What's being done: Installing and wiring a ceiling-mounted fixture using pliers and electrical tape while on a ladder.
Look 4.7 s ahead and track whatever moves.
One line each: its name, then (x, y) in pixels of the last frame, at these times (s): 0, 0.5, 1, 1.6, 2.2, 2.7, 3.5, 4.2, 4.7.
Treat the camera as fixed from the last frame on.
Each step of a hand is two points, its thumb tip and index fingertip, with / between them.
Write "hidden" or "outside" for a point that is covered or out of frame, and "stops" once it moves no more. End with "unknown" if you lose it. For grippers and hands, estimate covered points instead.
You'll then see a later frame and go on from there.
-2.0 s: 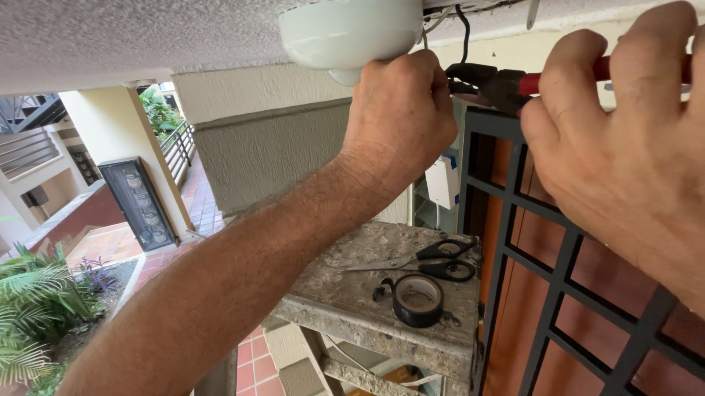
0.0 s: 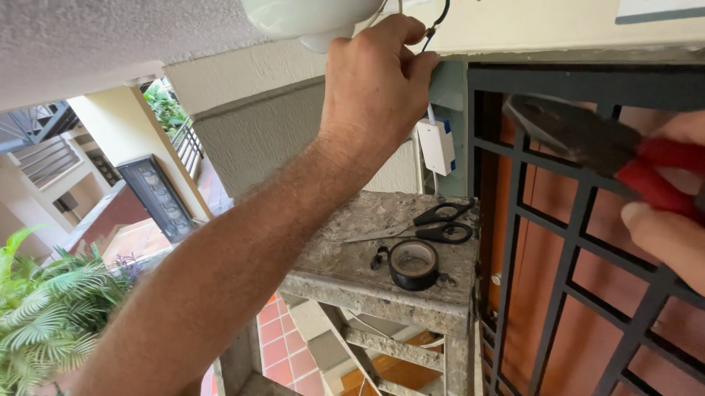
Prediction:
red-handled pliers: hidden (608, 184) (386, 184) (325, 217) (377, 218) stops
black electrical tape roll: (413, 264) (413, 264) (413, 264) (413, 264) (409, 238) (434, 216) (459, 75) (443, 81) (440, 81)
spliced electrical wires: (430, 33) hidden hidden (416, 43) (416, 43) (416, 43) (430, 27) (424, 26) (438, 20)

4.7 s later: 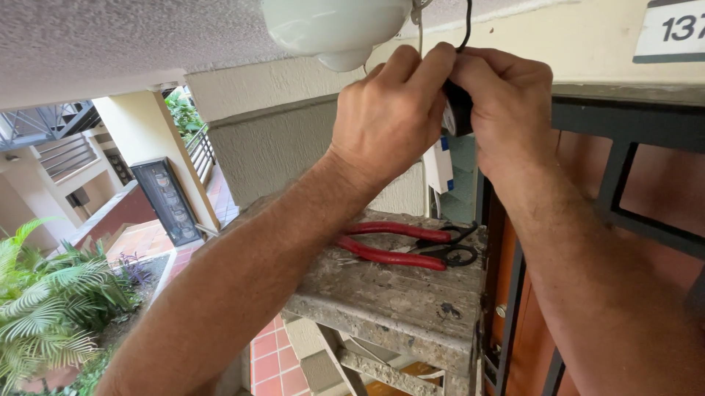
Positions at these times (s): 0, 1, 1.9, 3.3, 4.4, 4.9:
black electrical tape roll: (456, 109) hidden (430, 28) (442, 23) (421, 35) (487, 72)
spliced electrical wires: (458, 48) (444, 56) (456, 58) (451, 60) (443, 60) (456, 58)
left hand: (428, 82)/(441, 60) (423, 84)/(419, 87) (433, 83)/(441, 53) (436, 90)/(443, 49) (424, 82)/(441, 48) (453, 72)/(446, 56)
right hand: (448, 62)/(439, 61) (439, 76)/(437, 84) (472, 61)/(470, 82) (462, 62)/(457, 50) (454, 41)/(491, 76) (473, 79)/(467, 88)

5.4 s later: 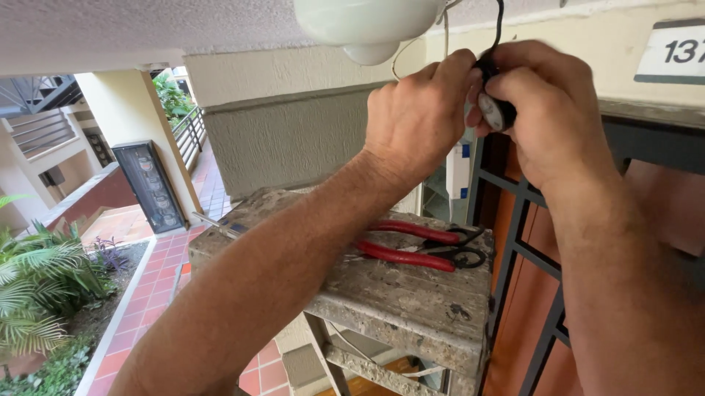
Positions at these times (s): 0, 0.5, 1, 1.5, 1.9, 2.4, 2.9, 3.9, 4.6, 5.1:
black electrical tape roll: (497, 110) (480, 100) (463, 89) (458, 37) (444, 46) (454, 30) (466, 38) (483, 92) (458, 51) hidden
spliced electrical wires: (485, 62) (475, 57) (464, 61) (471, 65) (469, 63) (473, 60) (473, 67) (465, 68) (465, 69) (439, 52)
left hand: (474, 79)/(458, 72) (462, 73)/(453, 70) (456, 73)/(455, 77) (459, 80)/(464, 73) (460, 80)/(467, 66) (465, 83)/(460, 67) (461, 83)/(465, 65) (449, 85)/(461, 62) (453, 82)/(452, 79) (440, 86)/(450, 83)
right hand: (489, 81)/(476, 75) (477, 74)/(481, 51) (467, 64)/(488, 71) (476, 45)/(468, 83) (471, 47)/(467, 57) (496, 49)/(478, 45) (477, 38)/(498, 49) (498, 84)/(490, 98) (475, 76)/(460, 55) unknown

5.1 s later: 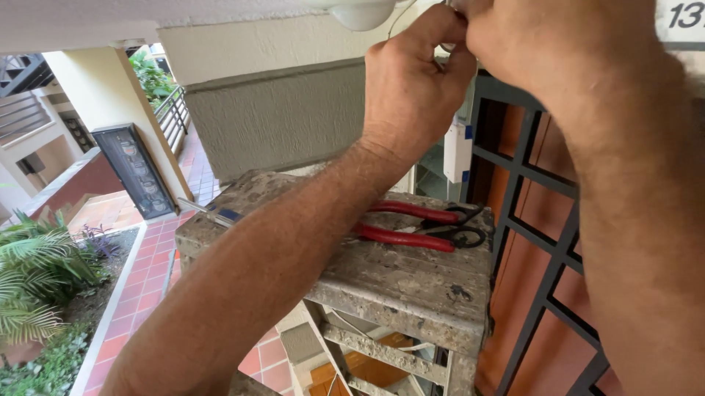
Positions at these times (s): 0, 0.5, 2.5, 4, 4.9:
spliced electrical wires: (455, 13) (475, 34) hidden (467, 68) (481, 57)
left hand: (454, 54)/(466, 50) (466, 47)/(469, 45) (470, 43)/(473, 52) (477, 29)/(478, 57) (485, 32)/(485, 48)

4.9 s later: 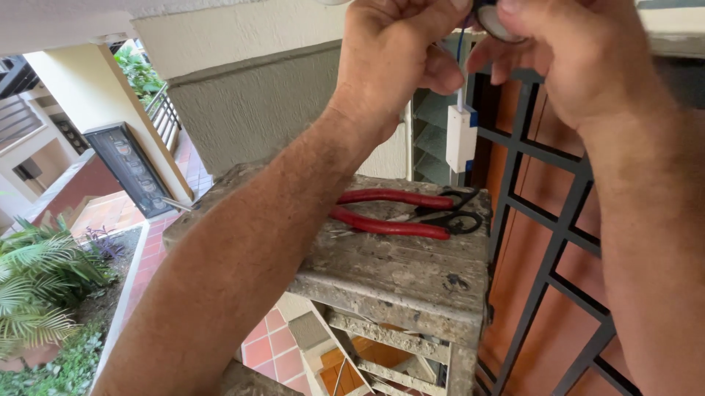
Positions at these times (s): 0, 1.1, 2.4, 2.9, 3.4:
spliced electrical wires: (463, 29) outside hidden hidden (430, 0)
left hand: outside/(467, 18) outside/(483, 16) (465, 90)/(458, 98) (494, 99)/(476, 100) (449, 37)/(435, 7)
right hand: (509, 11)/(503, 19) (497, 4)/(479, 23) unknown

